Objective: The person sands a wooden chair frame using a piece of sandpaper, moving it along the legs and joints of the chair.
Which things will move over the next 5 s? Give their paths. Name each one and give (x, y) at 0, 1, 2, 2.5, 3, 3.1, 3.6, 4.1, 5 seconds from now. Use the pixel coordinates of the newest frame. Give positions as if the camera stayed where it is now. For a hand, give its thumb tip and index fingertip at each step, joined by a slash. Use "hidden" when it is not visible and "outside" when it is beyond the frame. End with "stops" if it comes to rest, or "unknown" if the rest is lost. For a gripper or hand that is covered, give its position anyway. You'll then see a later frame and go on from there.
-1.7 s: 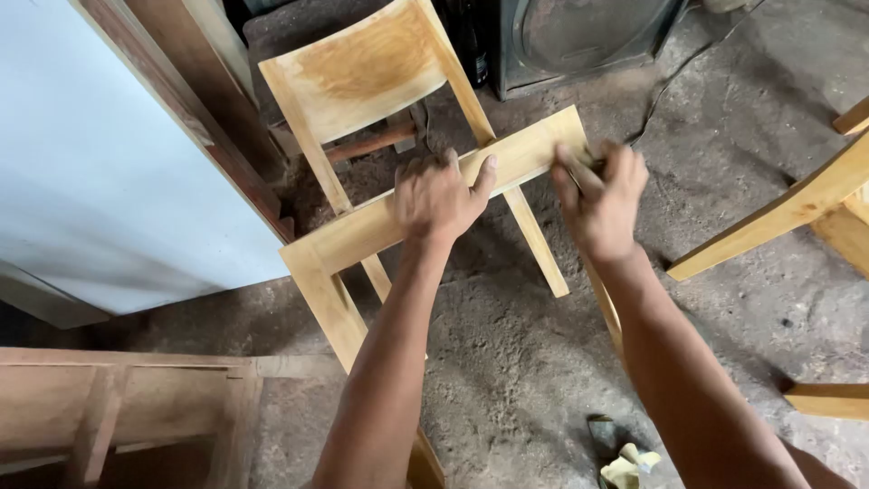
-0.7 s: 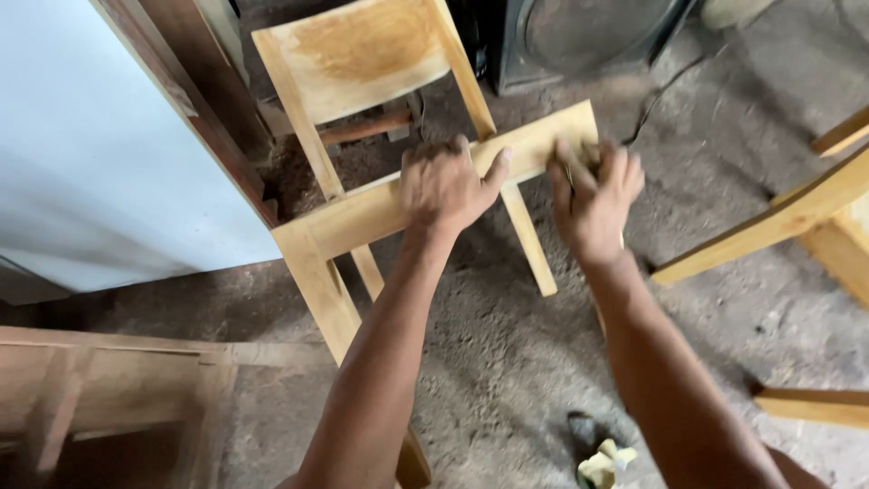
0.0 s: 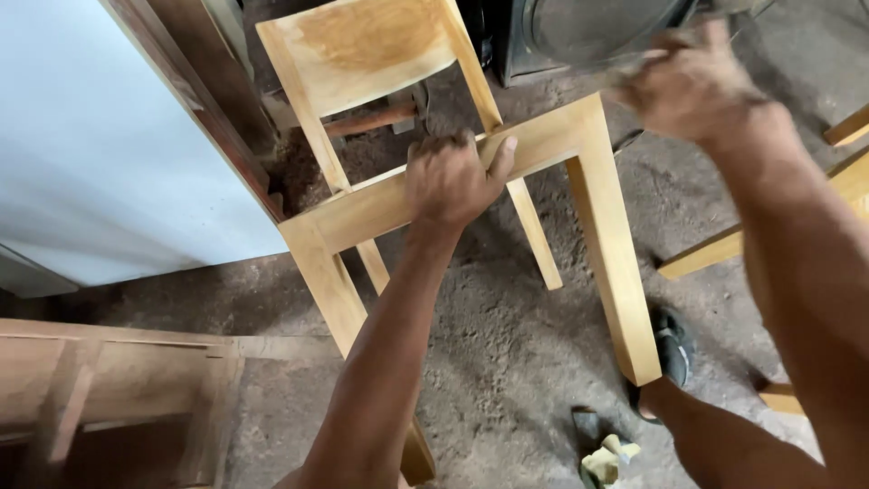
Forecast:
light wooden chair frame: (407, 193) (421, 200) (408, 229) (411, 181) (405, 167) (414, 183) (405, 172) (388, 179) (394, 155)
folded piece of sandpaper: (633, 65) (656, 333) (630, 435) (562, 264) (577, 328) (583, 399) (571, 273) (554, 210) (499, 173)
left hand: (509, 141)/(469, 147) (370, 367)/(313, 363) (634, 411)/(637, 379) (573, 274)/(549, 245) (580, 320)/(559, 285) (572, 327)/(553, 292) (577, 270)/(557, 239) (554, 225)/(538, 194) (471, 176)/(475, 164)
right hand: (583, 108)/(611, 114) (665, 324)/(670, 327) (612, 390)/(613, 385) (601, 294)/(601, 293) (602, 294)/(604, 298) (598, 300)/(601, 304) (598, 302)/(598, 307) (586, 296)/(592, 299) (589, 318)/(597, 316)

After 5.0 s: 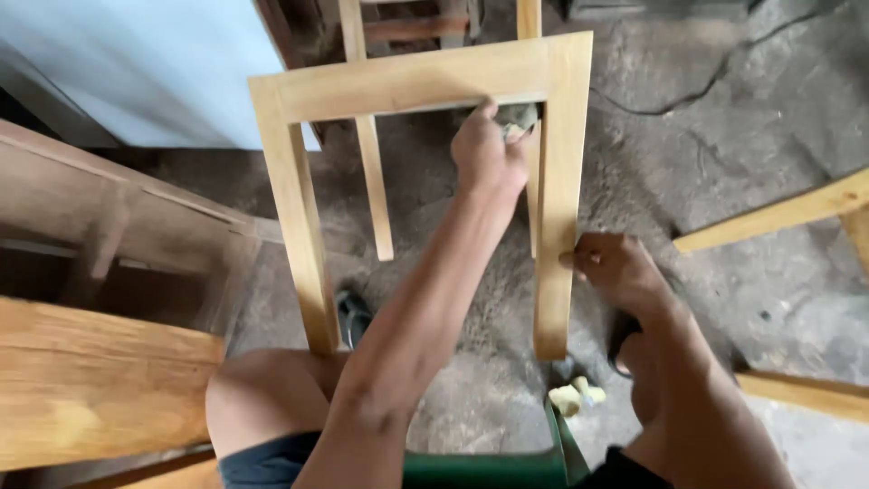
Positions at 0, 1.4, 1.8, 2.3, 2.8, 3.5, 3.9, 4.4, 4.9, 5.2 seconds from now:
light wooden chair frame: (421, 84) (424, 106) (437, 108) (426, 103) (430, 119) (417, 93) (429, 109) (431, 114) (426, 119) (426, 149)
folded piece of sandpaper: (515, 120) (544, 372) (495, 231) (540, 213) (546, 273) (555, 208) (550, 211) (563, 157) (561, 237) (570, 376)
left hand: (488, 117)/(494, 108) (548, 370)/(560, 339) (504, 229)/(496, 204) (553, 202)/(541, 174) (549, 248)/(544, 214) (560, 220)/(555, 193) (555, 195)/(549, 168) (567, 163)/(559, 137) (568, 238)/(555, 209) (562, 374)/(559, 383)
right hand: (570, 269)/(579, 272) (590, 245)/(584, 246) (579, 248)/(589, 250) (582, 252)/(588, 248) (579, 261)/(584, 259) (579, 249)/(583, 246) (585, 256)/(586, 254) (584, 261)/(589, 254) (580, 253)/(590, 247) (575, 239)/(588, 233)

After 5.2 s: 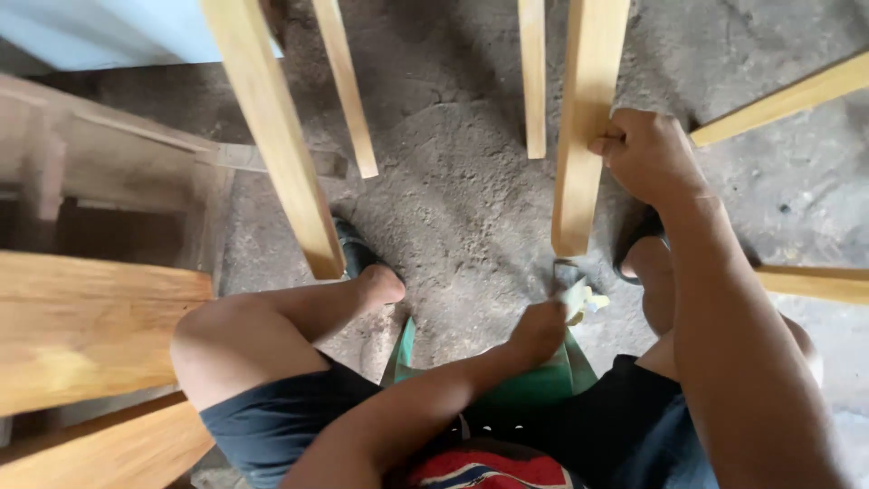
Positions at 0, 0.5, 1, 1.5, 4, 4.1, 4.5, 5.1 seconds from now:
light wooden chair frame: (428, 34) outside outside outside hidden outside outside outside
folded piece of sandpaper: (572, 299) (585, 62) (523, 245) (526, 209) (599, 39) (581, 86) (591, 60) (592, 112)
left hand: (564, 296)/(559, 305) (598, 57)/(580, 29) (523, 249)/(522, 255) (523, 236)/(518, 171) unknown
right hand: (596, 148)/(610, 142) (605, 152)/(614, 142) (588, 231)/(587, 201) (538, 218)/(527, 207) (601, 94)/(579, 83) (580, 115)/(559, 102) (579, 98)/(561, 74) (594, 144)/(563, 119)

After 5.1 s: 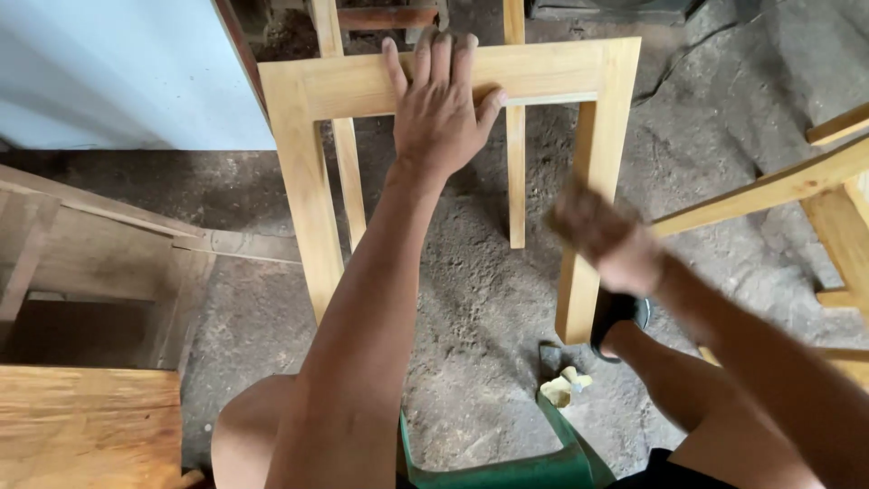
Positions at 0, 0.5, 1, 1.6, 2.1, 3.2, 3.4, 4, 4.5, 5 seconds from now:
light wooden chair frame: (451, 84) (453, 97) (458, 112) (458, 103) (444, 99) (443, 120) (443, 115) (451, 109) (459, 111) (469, 75)
folded piece of sandpaper: (570, 215) (648, 109) (608, 129) (600, 135) (558, 142) (561, 283) (587, 255) (649, 214) (607, 208) (673, 184)
left hand: (501, 100)/(465, 44) (498, 92)/(463, 68) (505, 74)/(468, 76) (504, 71)/(464, 82) (498, 61)/(464, 73) (501, 85)/(465, 112) (508, 105)/(459, 92) (487, 132)/(458, 68) (359, 310)/(330, 325) (372, 299)/(360, 310)
right hand: (573, 241)/(547, 220) (615, 135)/(611, 112) (595, 144)/(605, 114) (590, 166)/(597, 127) (561, 181)/(532, 166) (560, 267)/(555, 259) (600, 283)/(582, 273) (656, 217)/(653, 233) (607, 192)/(577, 209) (628, 180)/(624, 191)

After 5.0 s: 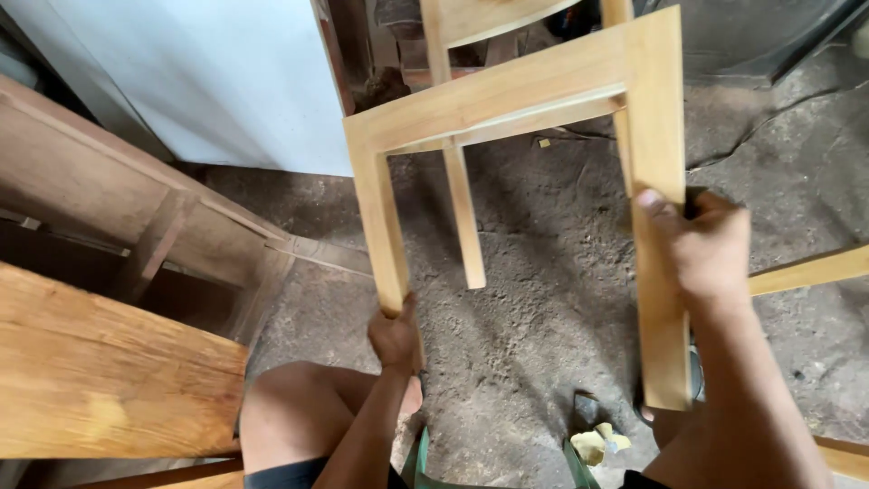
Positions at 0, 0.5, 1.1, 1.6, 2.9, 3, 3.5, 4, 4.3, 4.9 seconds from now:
light wooden chair frame: (509, 102) (564, 85) (495, 133) (460, 116) (494, 141) (493, 135) (490, 117) (485, 132) (488, 132) (481, 137)
folded piece of sandpaper: (695, 204) (630, 226) (449, 251) (576, 204) (381, 157) (454, 115) (421, 154) (514, 118) (500, 124) (494, 130)
left hand: (414, 294)/(405, 304) (452, 278)/(432, 279) (414, 214)/(422, 212) (382, 192)/(396, 198) (370, 193)/(419, 196) (374, 196)/(416, 193) (378, 185)/(411, 192) (380, 186)/(409, 202) stops
right hand: (647, 198)/(648, 209) (570, 230)/(596, 238) (412, 270)/(445, 269) (568, 211)/(564, 207) (403, 177)/(399, 163) (442, 151)/(442, 138) (446, 148)/(447, 134) (480, 132)/(487, 117) (474, 145)/(484, 125) (540, 105)/(535, 100)

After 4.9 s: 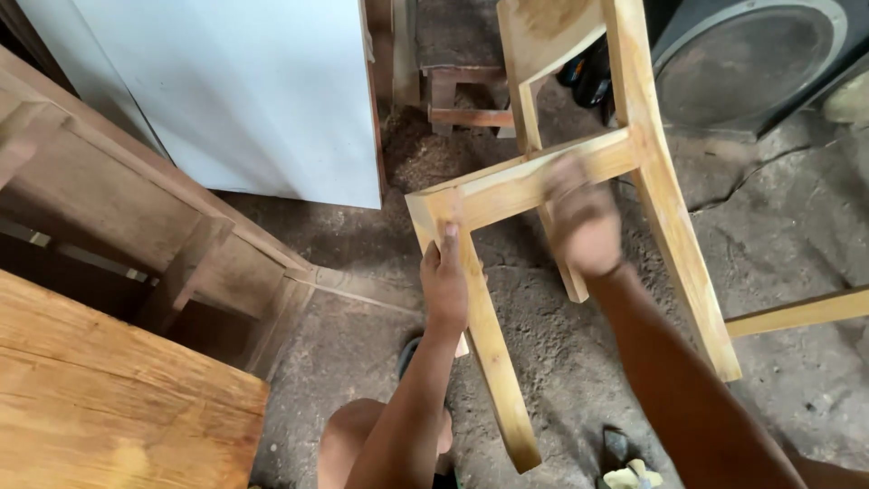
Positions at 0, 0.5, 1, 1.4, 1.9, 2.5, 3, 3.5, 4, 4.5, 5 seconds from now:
light wooden chair frame: (546, 183) (558, 188) (551, 183) (557, 171) (559, 172) (564, 169) (558, 174) (553, 170) (553, 181) (560, 199) (560, 199)
folded piece of sandpaper: (568, 179) (480, 227) (569, 183) (607, 162) (586, 186) (491, 215) (590, 200) (496, 237) (505, 370) (661, 449) (585, 383)
left hand: (449, 230)/(463, 244) (417, 248)/(451, 234) (424, 243)/(452, 226) (425, 239)/(464, 239) (455, 237)/(459, 239) (430, 234)/(461, 237) (426, 235)/(462, 240) (431, 234)/(460, 231) (433, 225)/(473, 223) (311, 356)/(318, 347) (370, 414)/(371, 427)
right hand: (612, 159)/(618, 156) (569, 174)/(564, 183) (537, 202)/(544, 185) (580, 179)/(584, 170) (599, 182)/(611, 164) (546, 193)/(542, 190) (606, 205)/(604, 205) (523, 247)/(513, 233) (492, 394)/(484, 362) (639, 460)/(635, 424) (566, 383)/(564, 363)

